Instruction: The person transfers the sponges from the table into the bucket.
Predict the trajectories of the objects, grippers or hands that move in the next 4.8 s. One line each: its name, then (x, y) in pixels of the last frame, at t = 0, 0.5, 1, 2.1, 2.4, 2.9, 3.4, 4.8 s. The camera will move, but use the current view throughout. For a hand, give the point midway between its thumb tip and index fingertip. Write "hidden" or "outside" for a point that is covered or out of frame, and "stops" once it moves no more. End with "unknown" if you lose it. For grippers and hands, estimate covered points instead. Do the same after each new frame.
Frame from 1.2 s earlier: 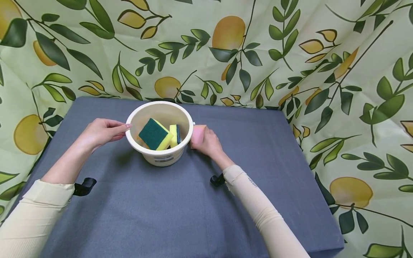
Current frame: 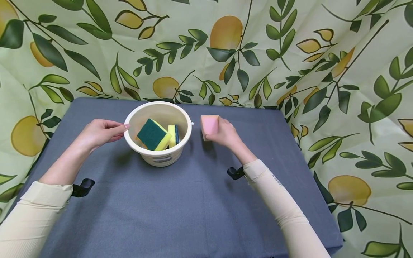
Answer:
pink sponge: (210, 126) (213, 122) (214, 119) (202, 112) (195, 111) (184, 112) (174, 114) (156, 122)
right hand: (213, 127) (216, 123) (218, 120) (206, 114) (199, 114) (187, 114) (178, 117) (156, 126)

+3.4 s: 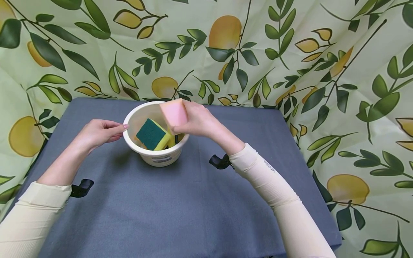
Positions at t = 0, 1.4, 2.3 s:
pink sponge: (174, 114) (155, 122) (163, 118)
right hand: (177, 116) (156, 126) (160, 121)

